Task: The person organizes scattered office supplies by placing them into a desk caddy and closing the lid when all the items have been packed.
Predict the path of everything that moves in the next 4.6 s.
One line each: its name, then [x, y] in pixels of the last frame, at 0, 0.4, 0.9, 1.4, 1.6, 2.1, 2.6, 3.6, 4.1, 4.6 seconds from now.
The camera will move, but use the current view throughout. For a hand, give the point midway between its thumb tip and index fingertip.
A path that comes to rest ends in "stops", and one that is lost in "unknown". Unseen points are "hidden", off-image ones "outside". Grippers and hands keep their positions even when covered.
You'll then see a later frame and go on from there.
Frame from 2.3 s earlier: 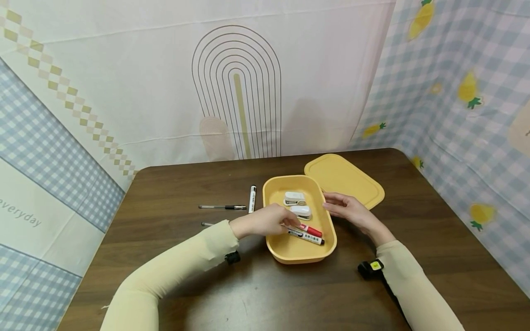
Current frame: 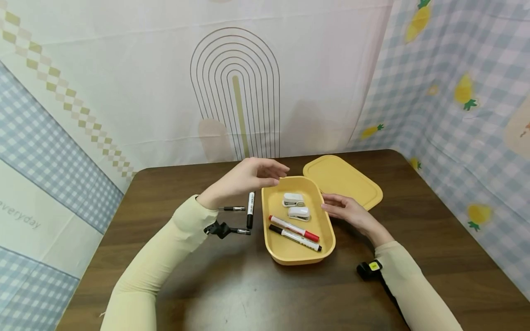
left hand: [286, 178] [282, 179] [261, 170] [240, 158] [234, 155] [228, 154] [224, 164] [227, 184] [229, 191] [230, 197]

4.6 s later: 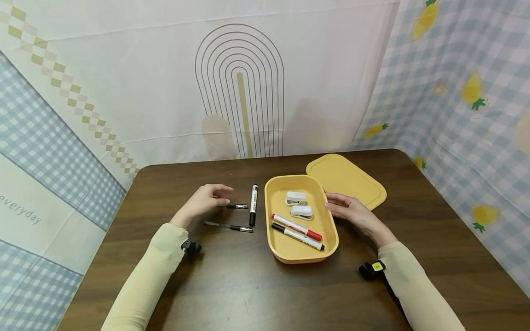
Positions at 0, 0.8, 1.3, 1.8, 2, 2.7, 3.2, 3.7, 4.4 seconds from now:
clear pen with black grip: [226, 206] [225, 206] [226, 206] [225, 206] [226, 207] [227, 207] [225, 204] [220, 191] [206, 171]
left hand: [233, 196] [232, 205] [233, 207] [232, 207] [232, 207] [233, 205] [232, 202] [225, 190] [211, 169]

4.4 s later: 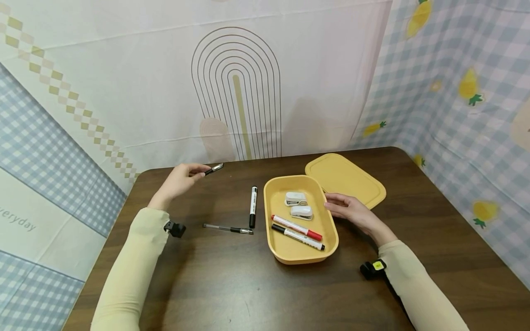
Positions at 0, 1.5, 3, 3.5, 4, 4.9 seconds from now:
clear pen with black grip: [204, 174] [244, 158] [291, 193] [295, 205] [299, 214] [300, 215]
left hand: [209, 171] [251, 156] [297, 192] [300, 204] [304, 213] [305, 213]

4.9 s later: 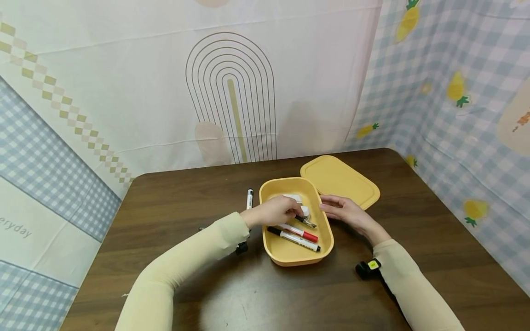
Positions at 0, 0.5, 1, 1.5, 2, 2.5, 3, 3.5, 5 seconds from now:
left hand: [301, 215] [301, 215] [302, 217] [301, 214] [298, 198] [290, 187] [276, 183] [260, 173] [249, 196]

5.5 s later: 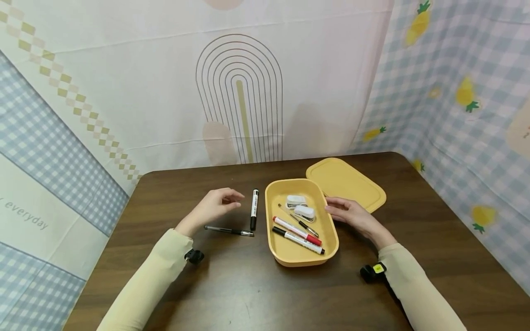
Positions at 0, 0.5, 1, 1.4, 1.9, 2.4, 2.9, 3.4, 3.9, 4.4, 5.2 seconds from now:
left hand: [244, 201] [240, 210] [237, 218] [236, 221] [237, 223] [232, 224] [226, 228] [226, 230] [223, 229] [224, 229] [225, 237]

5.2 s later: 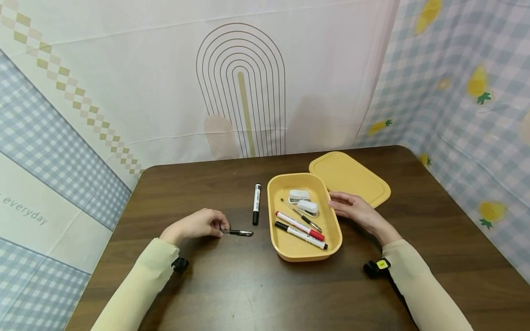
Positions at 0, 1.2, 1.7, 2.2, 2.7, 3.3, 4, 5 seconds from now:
clear pen with black grip: [228, 232] [222, 207] [214, 190] [205, 173] [201, 166] [202, 170] [211, 172] [239, 177]
left hand: [227, 233] [222, 209] [214, 191] [205, 175] [201, 169] [202, 171] [212, 174] [239, 179]

